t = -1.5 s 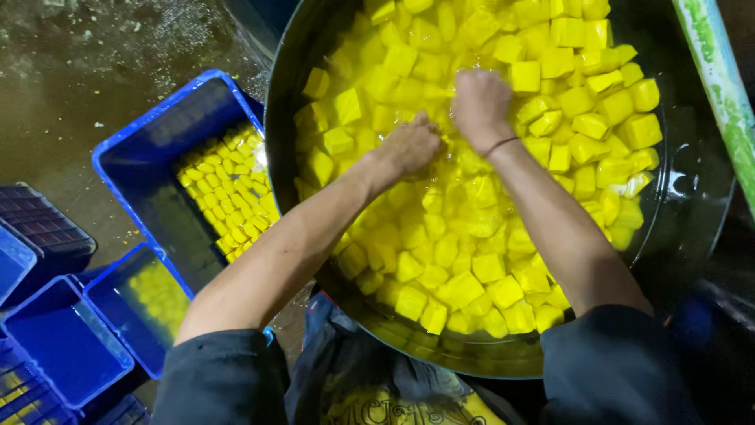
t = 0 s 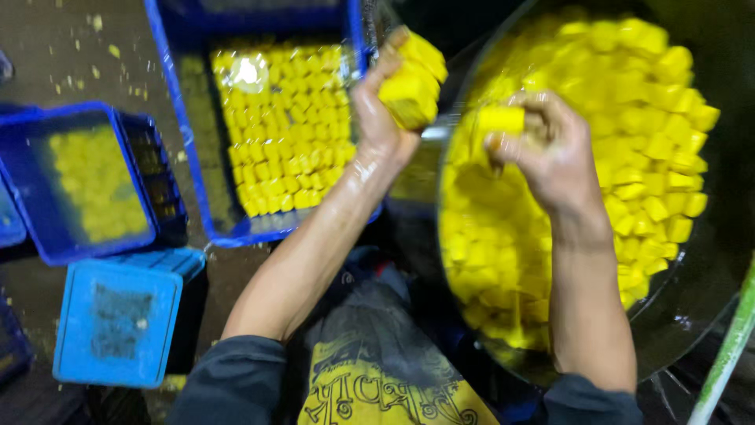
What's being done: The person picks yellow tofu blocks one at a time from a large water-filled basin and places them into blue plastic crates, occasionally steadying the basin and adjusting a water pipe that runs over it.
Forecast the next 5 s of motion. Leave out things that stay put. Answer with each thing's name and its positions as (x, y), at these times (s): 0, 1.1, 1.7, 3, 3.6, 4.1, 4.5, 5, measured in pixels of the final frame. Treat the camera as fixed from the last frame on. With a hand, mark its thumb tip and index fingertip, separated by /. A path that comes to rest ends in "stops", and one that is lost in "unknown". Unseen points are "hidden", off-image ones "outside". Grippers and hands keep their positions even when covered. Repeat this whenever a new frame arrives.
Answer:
stack of yellow tofu blocks: (412, 80) (317, 144) hidden hidden hidden hidden hidden hidden
stack of yellow tofu blocks: hidden hidden hidden (555, 130) (569, 107) (433, 53) (359, 157) (271, 137)
left hand: (394, 60)/(407, 34) (309, 132)/(311, 127) (453, 122)/(461, 103) (559, 128)/(569, 113) (561, 79)/(579, 73) (413, 33)/outside (352, 131)/(378, 117) (255, 144)/(252, 145)
right hand: (493, 143)/(505, 107) (298, 145)/(312, 121) (519, 248)/(529, 237) (620, 158)/(624, 146) (629, 116)/(616, 97) (502, 162)/(506, 138) (334, 186)/(359, 113) (244, 125)/(268, 106)

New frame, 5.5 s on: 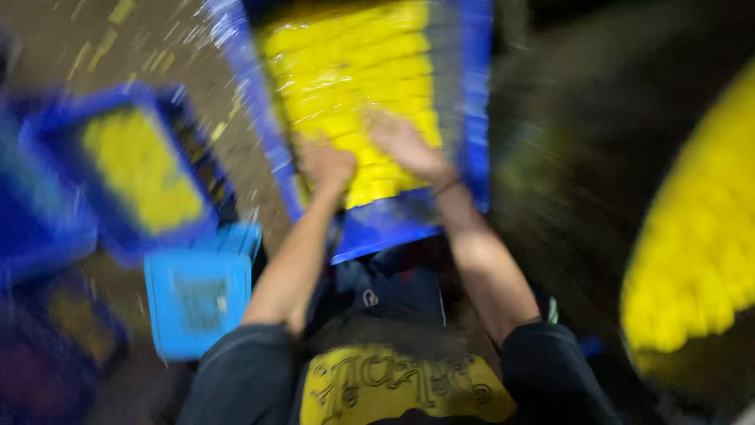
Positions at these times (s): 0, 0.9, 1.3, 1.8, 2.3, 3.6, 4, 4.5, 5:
stack of yellow tofu blocks: hidden hidden hidden (705, 97) (740, 125) (450, 177) (371, 134) hidden hidden
left hand: (346, 146)/(309, 120) (553, 200)/(555, 191) (598, 168)/(600, 161) (712, 111)/(730, 85) (724, 83)/(749, 65) (399, 139)/(439, 130) (341, 118)/(357, 111) (395, 76)/(371, 65) (645, 173)/(653, 162)
right hand: (360, 125)/(356, 99) (594, 239)/(600, 220) (717, 132)/(731, 113) (751, 157)/outside outside (435, 196)/(428, 157) (356, 110)/(381, 76) (418, 165)/(430, 126) (607, 219)/(627, 202)

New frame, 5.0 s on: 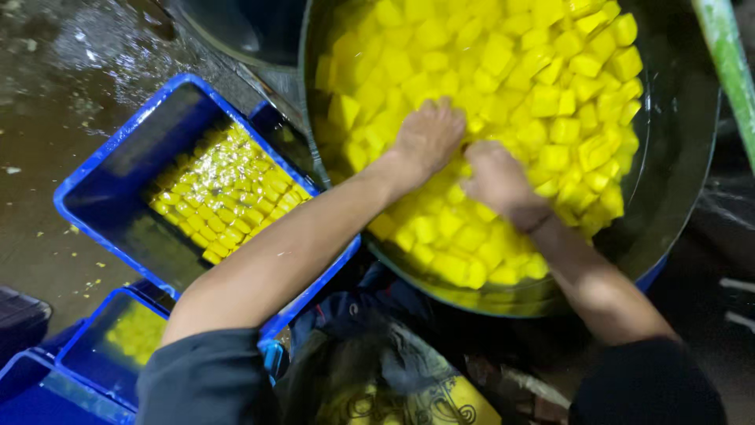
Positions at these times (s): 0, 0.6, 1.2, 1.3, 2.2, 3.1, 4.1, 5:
stack of yellow tofu blocks: hidden (498, 81) (447, 28) (459, 26) (362, 20) (265, 192) hidden hidden
left hand: (449, 130)/(451, 119) (505, 90)/(502, 69) (451, 37)/outside (452, 25)/outside outside (235, 203)/(264, 180) (302, 118)/(286, 101) (449, 112)/(460, 103)
right hand: (463, 178)/(469, 155) (522, 24)/(532, 28) (508, 8)/outside (503, 27)/(501, 1) (470, 134)/(461, 113) (240, 206)/(240, 194) (399, 227)/(398, 200) (475, 39)/(479, 16)

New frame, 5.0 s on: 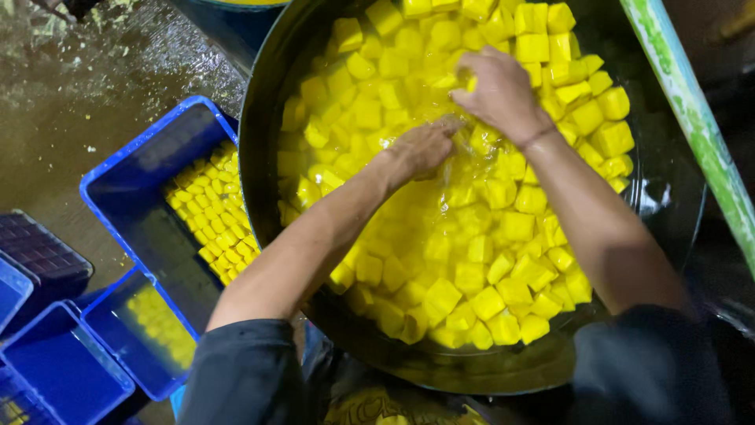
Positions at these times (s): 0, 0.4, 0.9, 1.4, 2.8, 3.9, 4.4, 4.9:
stack of yellow tofu blocks: hidden (427, 102) (445, 87) (268, 71) (220, 238) hidden hidden hidden
left hand: (436, 157)/(449, 150) (432, 109)/(436, 89) (425, 72)/(442, 55) (211, 50)/(230, 32) (258, 256)/(236, 243) (392, 248)/(391, 249) (390, 191)/(398, 181) (411, 130)/(425, 110)
right hand: (456, 94)/(463, 73) (476, 91)/(475, 66) (434, 99)/(443, 54) (331, 116)/(325, 94) (195, 249)/(211, 218) (440, 253)/(449, 241) (443, 122)/(438, 117) (461, 119)/(457, 97)

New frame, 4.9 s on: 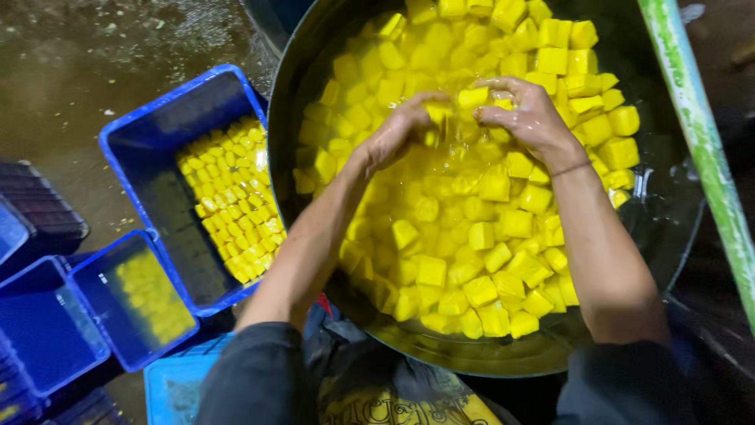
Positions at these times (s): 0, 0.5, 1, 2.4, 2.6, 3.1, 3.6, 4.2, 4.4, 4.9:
stack of yellow tofu blocks: (435, 116) (464, 107) (325, 53) (262, 172) hidden hidden hidden hidden hidden hidden
stack of yellow tofu blocks: hidden hidden hidden hidden hidden hidden hidden hidden (400, 103) (434, 100)
left hand: (430, 119)/(445, 103) (443, 87)/(452, 77) (279, 31)/(299, 21) (248, 156)/(266, 164) (250, 154)/(264, 158) (316, 136)/(305, 106) (373, 212)/(380, 208) (391, 128)/(393, 115) (404, 112)/(405, 94) (417, 79)/(434, 71)
right hand: (480, 113)/(478, 92) (451, 112)/(466, 77) (398, 155)/(400, 141) (247, 174)/(250, 148) (242, 157)/(257, 138) (376, 204)/(381, 183) (415, 192)/(418, 169) (418, 61)/(418, 60) (425, 76)/(420, 59) (427, 97)/(437, 82)

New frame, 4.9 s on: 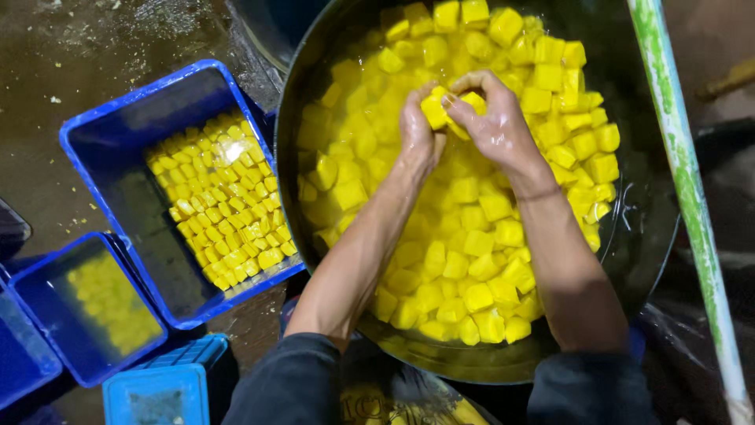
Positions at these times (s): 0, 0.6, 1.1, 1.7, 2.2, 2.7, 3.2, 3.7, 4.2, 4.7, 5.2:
stack of yellow tofu blocks: (444, 109) (298, 37) (281, 141) (209, 173) hidden hidden hidden hidden hidden hidden hidden
stack of yellow tofu blocks: hidden hidden hidden hidden hidden hidden hidden hidden (450, 124) (418, 89) (259, 84)
left hand: (423, 85)/(440, 77) (250, 15)/outside (261, 130)/(271, 108) (207, 174)/(201, 174) (237, 224)/(209, 207) (281, 166)/(273, 148) (382, 251)/(389, 248) (410, 159)/(409, 158) (435, 93)/(448, 85) (388, 75)/(408, 58) (226, 76)/(243, 46)
right hand: (443, 107)/(452, 91) (353, 89)/(352, 66) (260, 204)/(270, 159) (175, 172)/(188, 171) (185, 179)/(200, 170) (297, 269)/(306, 232) (429, 258)/(421, 238) (446, 120)/(468, 117) (460, 127)/(465, 109) (447, 85)/(441, 66) (370, 145)/(368, 122)

